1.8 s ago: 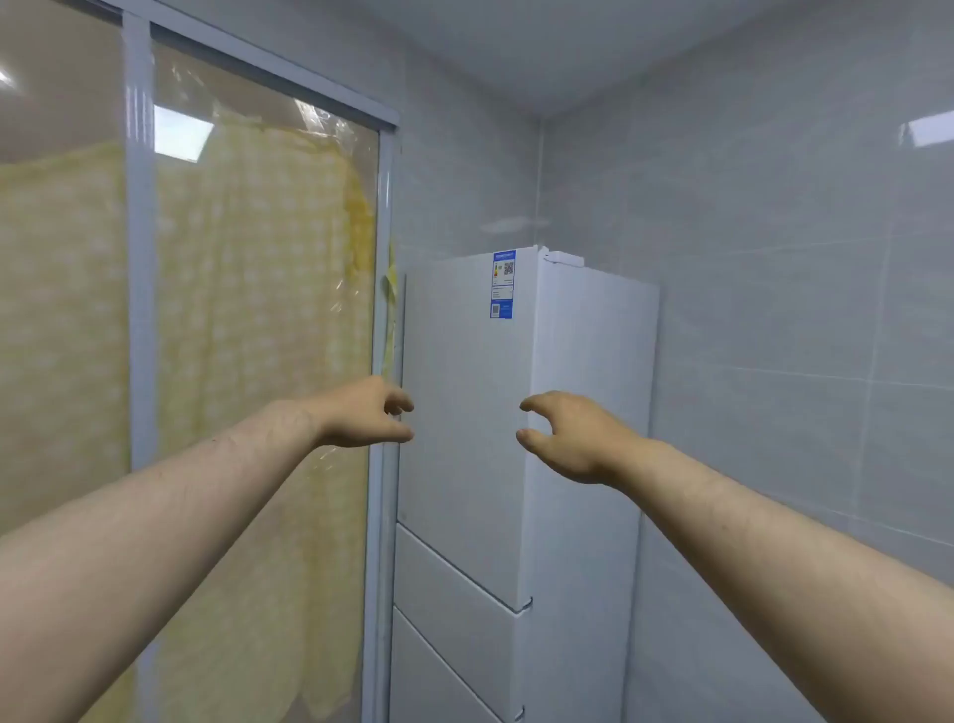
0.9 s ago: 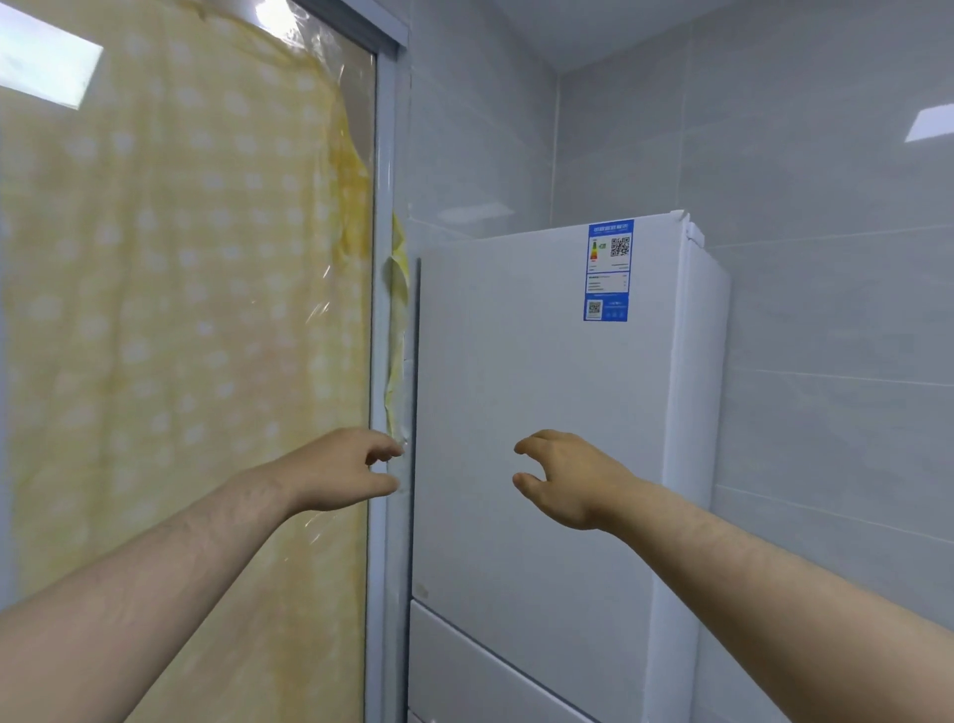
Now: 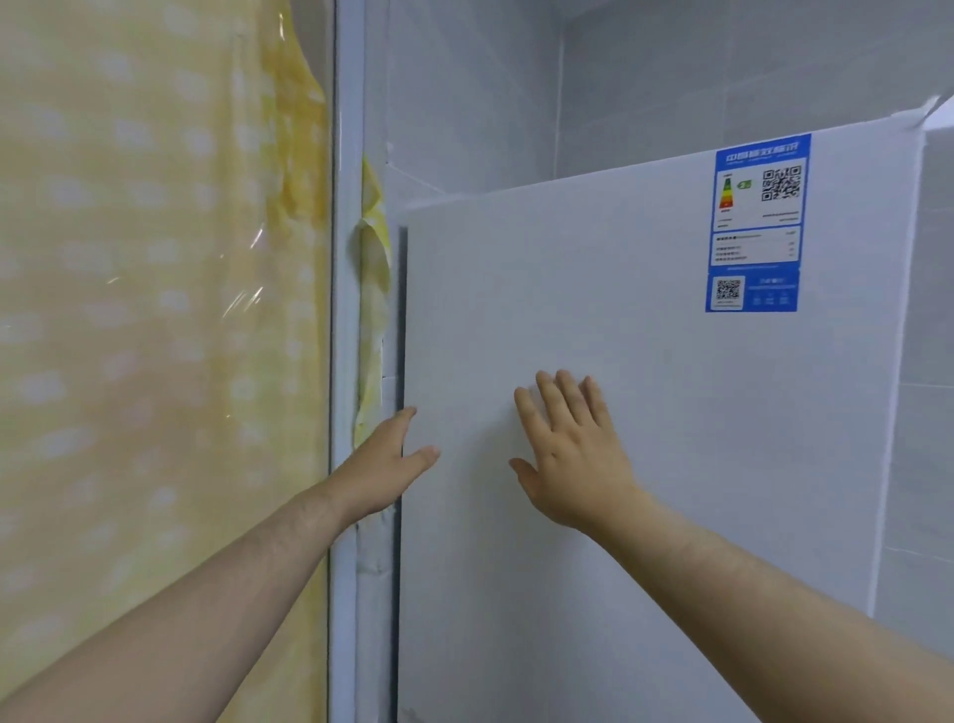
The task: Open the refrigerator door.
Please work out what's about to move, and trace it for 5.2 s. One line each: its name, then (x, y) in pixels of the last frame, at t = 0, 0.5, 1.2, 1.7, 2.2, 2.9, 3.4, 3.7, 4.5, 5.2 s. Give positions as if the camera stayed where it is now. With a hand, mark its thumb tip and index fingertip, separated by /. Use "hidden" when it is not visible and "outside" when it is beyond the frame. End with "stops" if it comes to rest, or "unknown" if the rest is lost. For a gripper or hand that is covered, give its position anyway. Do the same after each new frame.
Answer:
white upper refrigerator door: (634, 499) (609, 487) (598, 495) (560, 532) (510, 596) outside hidden hidden hidden outside
left hand: (438, 443)/(414, 402) (460, 416)/(409, 379) (454, 419)/(406, 376) (378, 430)/(370, 420) (275, 453)/(280, 458) outside unknown
right hand: (522, 471)/(533, 402) (534, 461)/(539, 395) (527, 469)/(545, 403) (514, 492)/(529, 422) (467, 526)/(499, 440) unknown

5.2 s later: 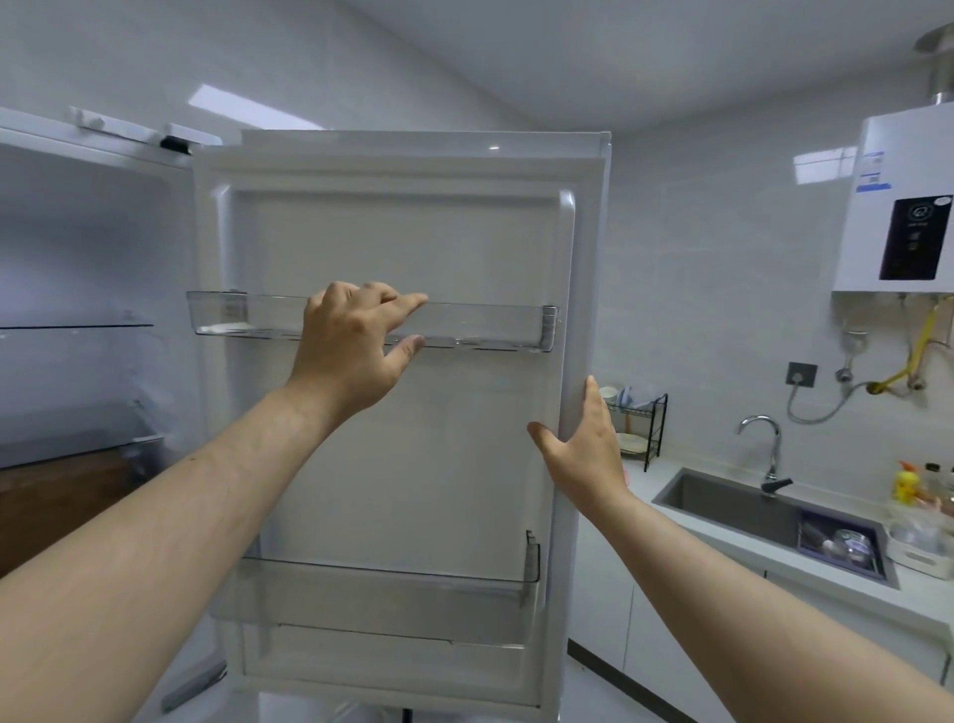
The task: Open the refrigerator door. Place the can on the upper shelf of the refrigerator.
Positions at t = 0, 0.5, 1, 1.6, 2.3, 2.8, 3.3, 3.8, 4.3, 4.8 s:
white upper refrigerator door: (395, 432) (370, 412) (459, 418) stops
left hand: (418, 339)/(416, 299) (455, 371)/(448, 317) (692, 521)/(701, 458) outside unknown
right hand: (532, 422)/(592, 376) (566, 437)/(588, 393) (829, 557)/(822, 498) outside unknown

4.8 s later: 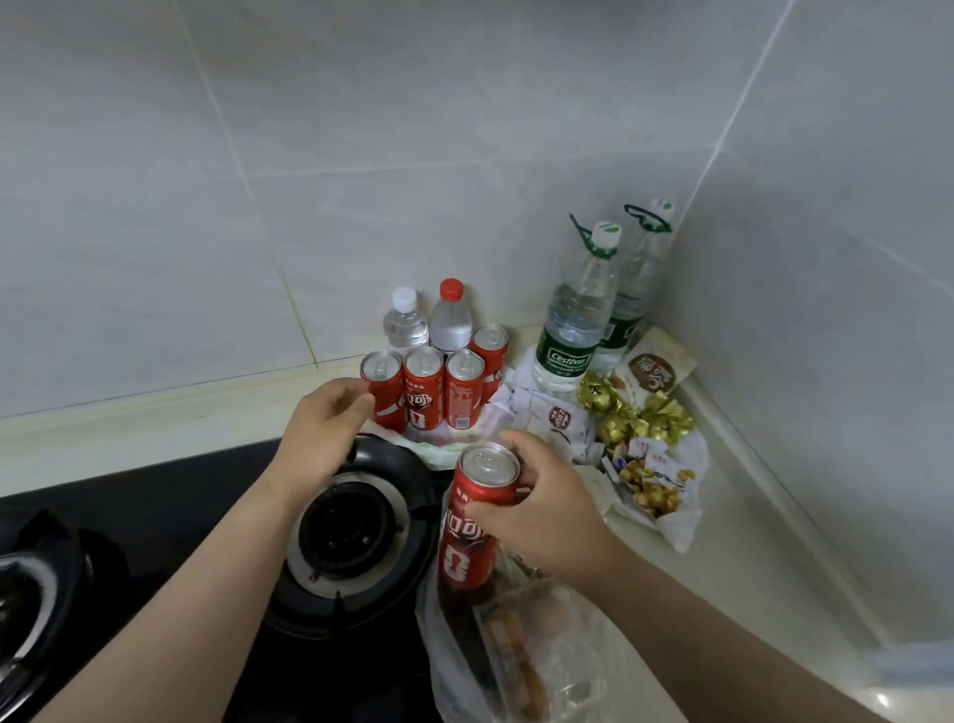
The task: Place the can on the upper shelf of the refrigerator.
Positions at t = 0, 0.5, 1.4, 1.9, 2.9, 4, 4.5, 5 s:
red cola can: (477, 516) (478, 450) (707, 503) hidden hidden hidden hidden hidden
red cola can: (385, 391) (386, 389) (585, 438) hidden hidden hidden hidden hidden
left hand: (370, 394)/(378, 389) (398, 400)/(385, 365) (617, 444)/(625, 371) unknown
right hand: (470, 510)/(477, 463) (467, 428)/(483, 397) (747, 498)/(818, 436) unknown

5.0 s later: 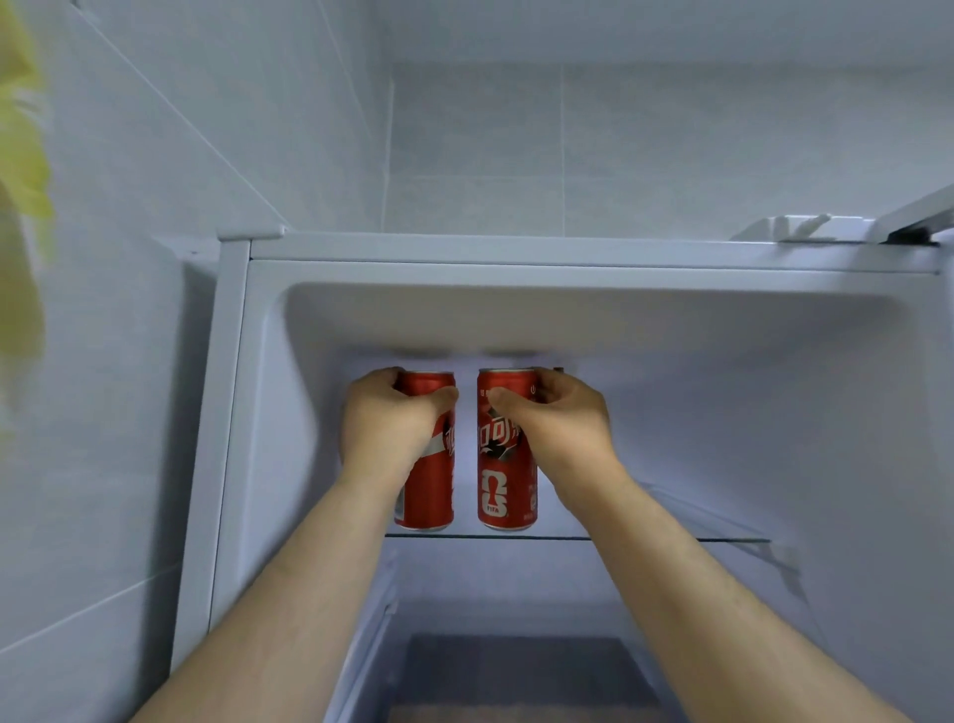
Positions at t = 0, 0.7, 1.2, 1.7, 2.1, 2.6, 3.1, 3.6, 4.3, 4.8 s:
red cola can: (507, 449) (498, 454) (484, 451) (488, 448) (486, 446) (481, 446) (474, 442) stops
left hand: (455, 389)/(437, 390) (447, 421)/(433, 425) (437, 456)/(418, 457) (441, 450)/(405, 399) (449, 440)/(425, 374) (453, 447)/(435, 390) (448, 445)/(434, 389) (457, 435)/(435, 385) (438, 432)/(429, 396) (437, 430)/(430, 397)
right hand: (490, 389)/(504, 383) (486, 406)/(504, 406) (467, 444)/(486, 435) (485, 448)/(486, 438) (485, 448)/(500, 386) (469, 454)/(483, 420) (466, 453)/(477, 422) (463, 455)/(474, 425) (460, 450)/(476, 434) (464, 448)/(484, 449)

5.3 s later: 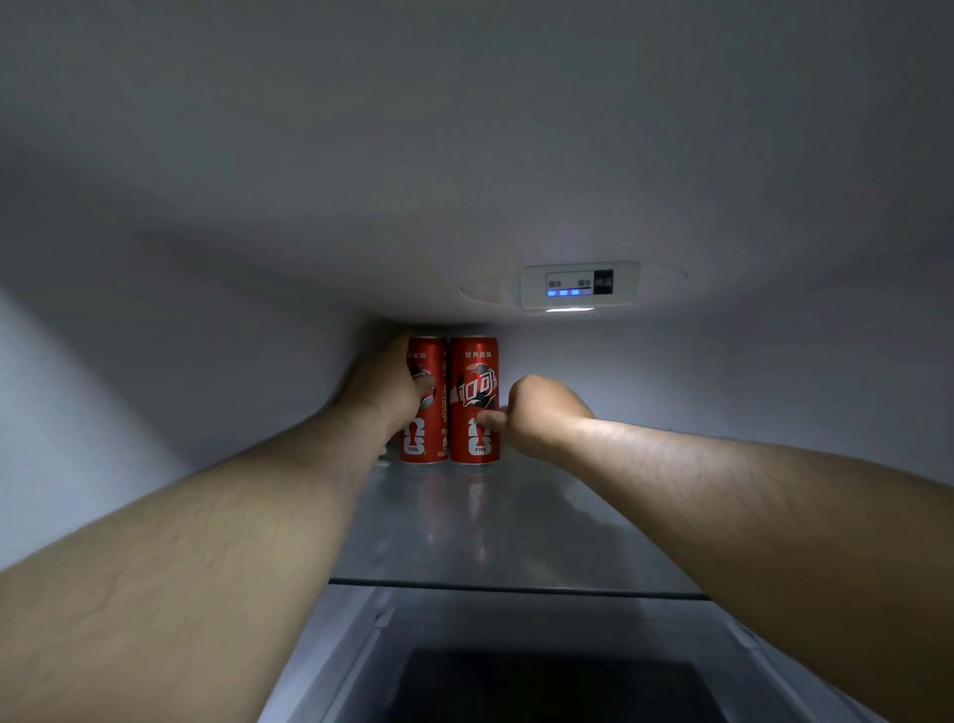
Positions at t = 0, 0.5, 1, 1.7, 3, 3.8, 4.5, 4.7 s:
left hand: (439, 371)/(428, 335) (472, 387)/(440, 347) (494, 433)/(457, 405) (597, 706)/(504, 580) unknown
right hand: (476, 410)/(510, 418) (479, 405)/(514, 414) (513, 419)/(548, 392) (809, 701)/(809, 580) unknown

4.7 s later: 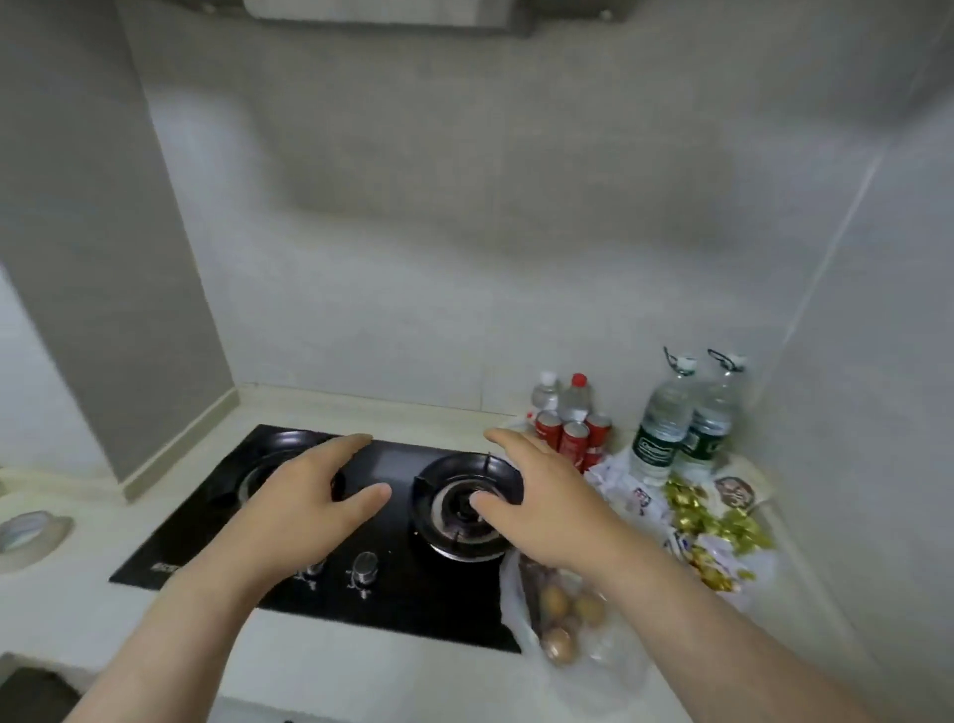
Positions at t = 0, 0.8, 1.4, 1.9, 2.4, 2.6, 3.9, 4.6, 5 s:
red cola can: (574, 444) (574, 444) (574, 444) (580, 447) (586, 445) (606, 434) hidden hidden hidden
left hand: (386, 480)/(370, 422) (598, 446)/(582, 410) (559, 429)/(558, 403) (562, 440)/(552, 419) (560, 445)/(555, 422) (567, 429)/(567, 402) unknown
right hand: (472, 487)/(484, 419) (667, 451)/(663, 414) (596, 438)/(598, 416) (569, 444)/(584, 427) (578, 438)/(592, 420) (600, 429)/(615, 407) unknown

